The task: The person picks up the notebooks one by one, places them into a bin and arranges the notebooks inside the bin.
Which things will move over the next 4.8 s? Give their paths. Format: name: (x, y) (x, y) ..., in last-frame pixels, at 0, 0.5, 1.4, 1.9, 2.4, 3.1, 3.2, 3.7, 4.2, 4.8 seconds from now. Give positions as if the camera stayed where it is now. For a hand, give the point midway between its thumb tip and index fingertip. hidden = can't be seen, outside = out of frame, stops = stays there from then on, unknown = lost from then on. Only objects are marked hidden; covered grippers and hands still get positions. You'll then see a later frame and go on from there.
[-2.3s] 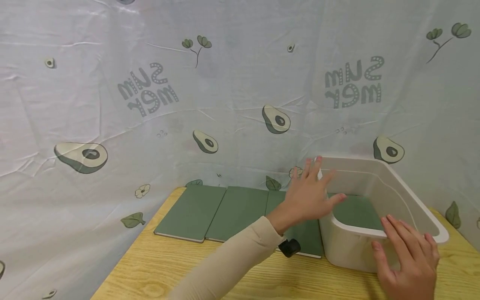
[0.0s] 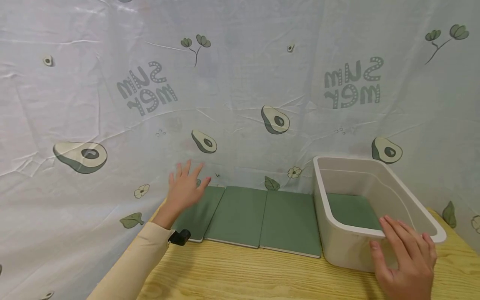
green notebook: (192, 214) (192, 214) (192, 214) (191, 214) (191, 213) (189, 211) (189, 210) (190, 207) (190, 205) (197, 196)
left hand: (201, 171) (196, 179) (184, 208) (182, 208) (171, 206) (165, 202) (165, 202) (167, 202) (164, 200) (171, 189)

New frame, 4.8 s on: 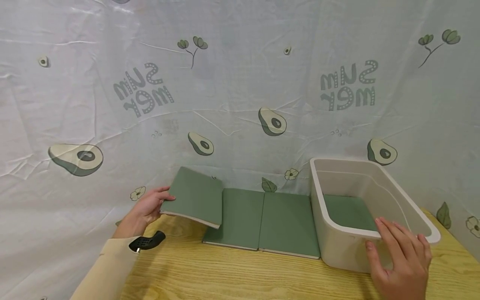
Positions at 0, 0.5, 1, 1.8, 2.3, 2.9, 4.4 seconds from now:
green notebook: (194, 197) (208, 185) (218, 175) (234, 166) (248, 164) (264, 164) (326, 175)
left hand: (168, 190) (181, 180) (189, 171) (203, 163) (215, 161) (232, 161) (291, 170)

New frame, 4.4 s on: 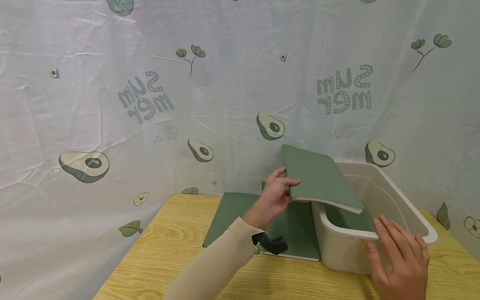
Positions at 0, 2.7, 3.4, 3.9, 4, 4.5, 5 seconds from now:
green notebook: (319, 178) hidden (347, 215) stops

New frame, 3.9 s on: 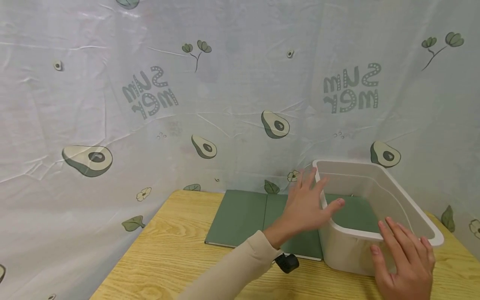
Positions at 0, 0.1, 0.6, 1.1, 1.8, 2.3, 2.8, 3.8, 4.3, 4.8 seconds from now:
left hand: (329, 187) (321, 186) (285, 190) (264, 194) (237, 196) (230, 203) (227, 219) (223, 211) (212, 207) (217, 203)

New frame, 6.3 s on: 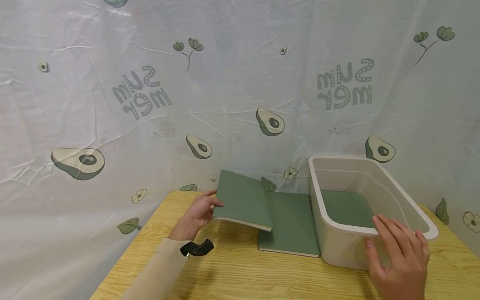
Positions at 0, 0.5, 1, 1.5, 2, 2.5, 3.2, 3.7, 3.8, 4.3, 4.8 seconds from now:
green notebook: (243, 200) (252, 190) (262, 181) (267, 173) (273, 168) (276, 164) (290, 172) (311, 187) (316, 188) (334, 192) (338, 193)
left hand: (216, 195) (225, 187) (231, 178) (234, 171) (239, 165) (242, 161) (255, 168) (276, 179) (281, 180) (299, 183) (311, 181)

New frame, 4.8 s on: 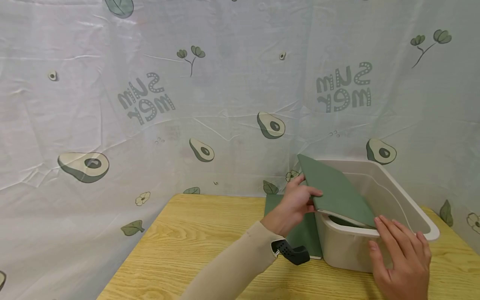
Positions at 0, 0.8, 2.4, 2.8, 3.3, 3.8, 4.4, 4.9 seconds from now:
green notebook: (337, 193) (346, 194) (345, 208) stops
left hand: (312, 183) (340, 194) (359, 193) (348, 190) (312, 190) (284, 195) (271, 204) (270, 215)

